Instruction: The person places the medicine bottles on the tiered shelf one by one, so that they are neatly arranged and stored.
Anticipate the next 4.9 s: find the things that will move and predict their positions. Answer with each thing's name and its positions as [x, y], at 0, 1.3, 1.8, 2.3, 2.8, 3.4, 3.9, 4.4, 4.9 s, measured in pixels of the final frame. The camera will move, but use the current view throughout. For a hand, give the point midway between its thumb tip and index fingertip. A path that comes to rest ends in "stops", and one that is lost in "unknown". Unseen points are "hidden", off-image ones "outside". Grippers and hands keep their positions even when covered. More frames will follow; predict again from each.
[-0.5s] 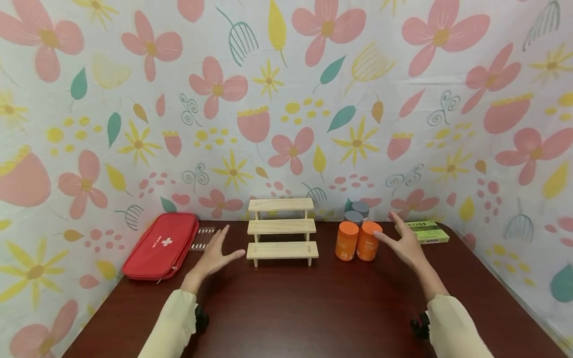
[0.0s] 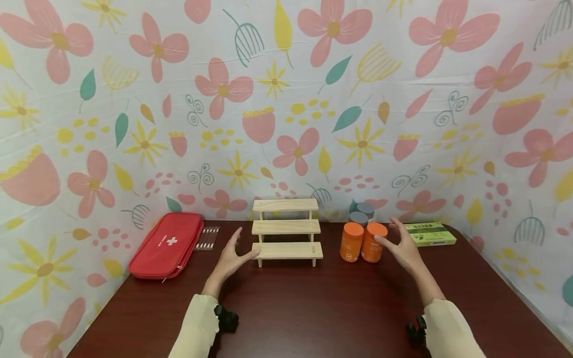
orange medicine bottle: [373, 243] [373, 242] [381, 237] [388, 220] [381, 193] [352, 182] [320, 180] [293, 182] [273, 186]
left hand: [258, 238] [269, 251] stops
right hand: [393, 226] [387, 231] [395, 223] [402, 206] [394, 178] [364, 167] [332, 166] [302, 168] [283, 173]

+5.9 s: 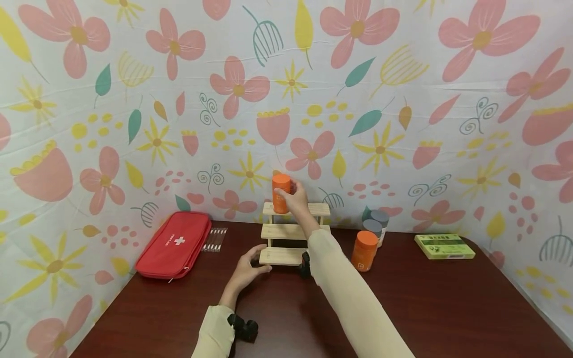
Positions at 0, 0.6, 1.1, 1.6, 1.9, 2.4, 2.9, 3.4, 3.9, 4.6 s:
right hand: [291, 183] [298, 186] [319, 190] [348, 203] [372, 208] [387, 222] [384, 229] [380, 233] [379, 238] [378, 240]

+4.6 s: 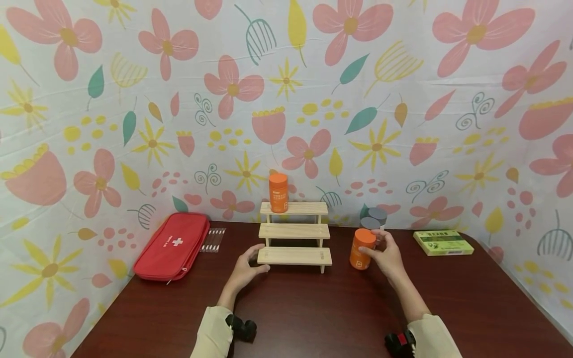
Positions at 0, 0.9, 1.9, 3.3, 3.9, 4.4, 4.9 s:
orange medicine bottle: [363, 249] [363, 247] [352, 229] [317, 194] [312, 193] [307, 193] [307, 193]
right hand: [376, 238] [377, 235] [366, 217] [328, 181] [324, 179] [318, 180] [318, 180]

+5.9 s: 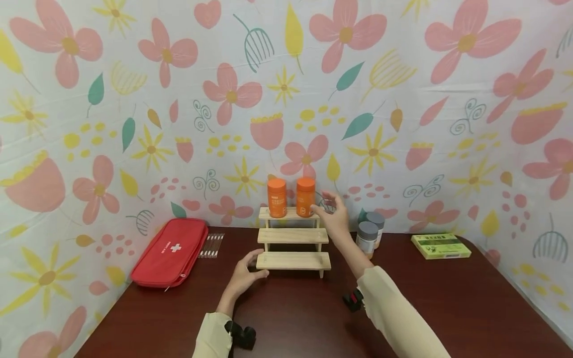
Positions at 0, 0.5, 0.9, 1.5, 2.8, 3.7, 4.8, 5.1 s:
right hand: [326, 199] [348, 213] [366, 218] [382, 222] [379, 229] [378, 229] [376, 226] [376, 224]

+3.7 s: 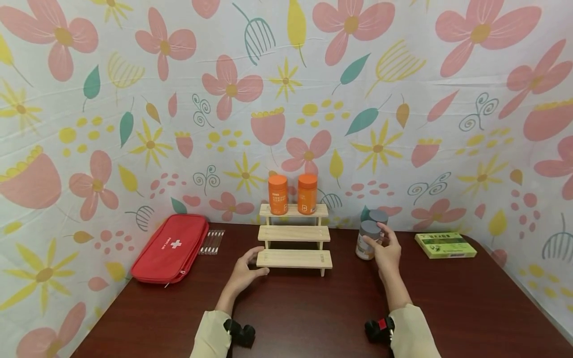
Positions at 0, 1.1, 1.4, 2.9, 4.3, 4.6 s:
white medicine bottle with gray cap: [367, 240] [365, 237] [365, 235] [311, 215] [282, 219] [283, 219]
right hand: [381, 228] [379, 224] [379, 222] [322, 203] [294, 209] [293, 209]

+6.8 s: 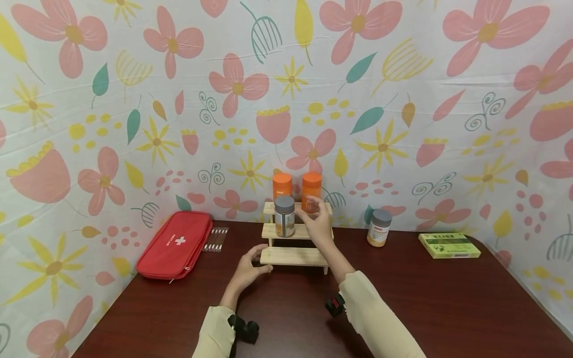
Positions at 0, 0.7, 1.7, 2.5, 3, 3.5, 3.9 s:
right hand: [311, 203] [349, 207] [397, 212] [400, 216] [393, 217] stops

